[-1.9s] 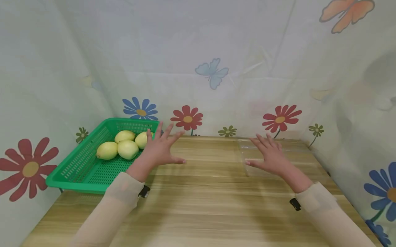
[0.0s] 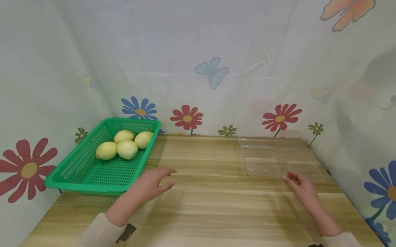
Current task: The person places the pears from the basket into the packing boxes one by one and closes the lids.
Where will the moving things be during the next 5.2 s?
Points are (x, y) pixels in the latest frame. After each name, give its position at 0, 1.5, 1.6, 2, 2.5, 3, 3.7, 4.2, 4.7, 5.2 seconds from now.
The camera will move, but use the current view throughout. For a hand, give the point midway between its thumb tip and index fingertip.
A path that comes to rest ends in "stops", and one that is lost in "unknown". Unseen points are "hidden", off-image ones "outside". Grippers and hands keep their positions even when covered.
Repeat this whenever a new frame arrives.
clear plastic clamshell box: (260, 158) (260, 158) (260, 158) (260, 158) (258, 159) (255, 160) (249, 163) (243, 164) (235, 165) (226, 165)
left hand: (172, 176) (169, 184) (169, 184) (169, 186) (170, 187) (170, 187) (170, 188) (168, 190) (171, 186) (176, 184)

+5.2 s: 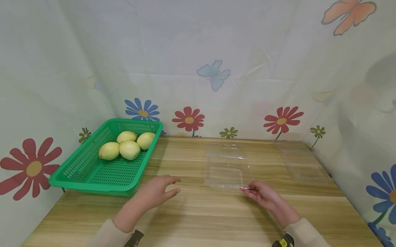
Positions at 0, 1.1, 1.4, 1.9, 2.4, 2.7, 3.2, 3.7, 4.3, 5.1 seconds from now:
clear plastic clamshell box: (227, 167) (211, 167) (207, 167) stops
left hand: (177, 185) (178, 185) (178, 185) (174, 184) (156, 160) (146, 145) (137, 125) (134, 121) (129, 130) (131, 141)
right hand: (243, 184) (227, 183) (223, 183) stops

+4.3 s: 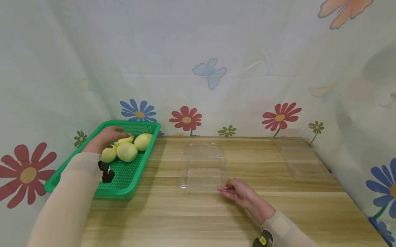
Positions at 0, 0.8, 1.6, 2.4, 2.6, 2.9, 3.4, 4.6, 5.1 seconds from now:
pale yellow pear: (127, 152) (127, 152) (129, 153) (129, 156) (129, 153) (127, 143) (130, 126) (139, 115) (152, 120)
left hand: (125, 132) (128, 142) (131, 149) (132, 151) (130, 147) (129, 138) (131, 122) (140, 114) (152, 120)

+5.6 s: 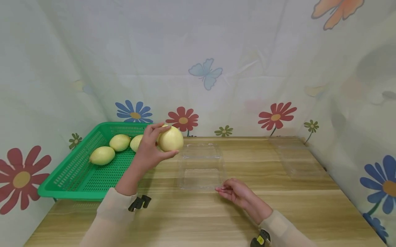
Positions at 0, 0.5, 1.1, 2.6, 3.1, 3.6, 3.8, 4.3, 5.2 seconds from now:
pale yellow pear: (170, 140) (187, 150) (196, 157) (211, 172) (213, 175) stops
left hand: (170, 139) (187, 149) (196, 155) (211, 168) (213, 171) (214, 172) (213, 172) (215, 169) (215, 161)

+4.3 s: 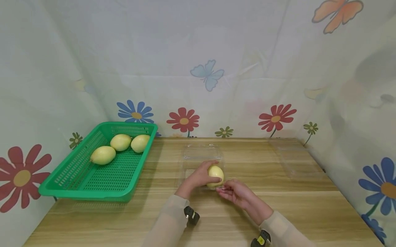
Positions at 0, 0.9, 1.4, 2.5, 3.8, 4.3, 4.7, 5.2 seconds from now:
left hand: (216, 170) (217, 162) (214, 156) (176, 120) (141, 115) (140, 129) (142, 135) (143, 136)

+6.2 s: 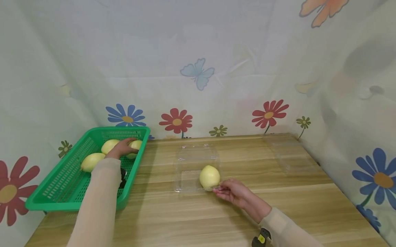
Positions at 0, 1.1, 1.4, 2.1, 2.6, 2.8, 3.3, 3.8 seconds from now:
pale yellow pear: (134, 150) (133, 152) (131, 153) (122, 143) (120, 137) (119, 137) (116, 134) (115, 129)
left hand: (135, 145) (133, 149) (132, 148) (122, 139) (120, 133) (119, 133) (116, 130) (115, 125)

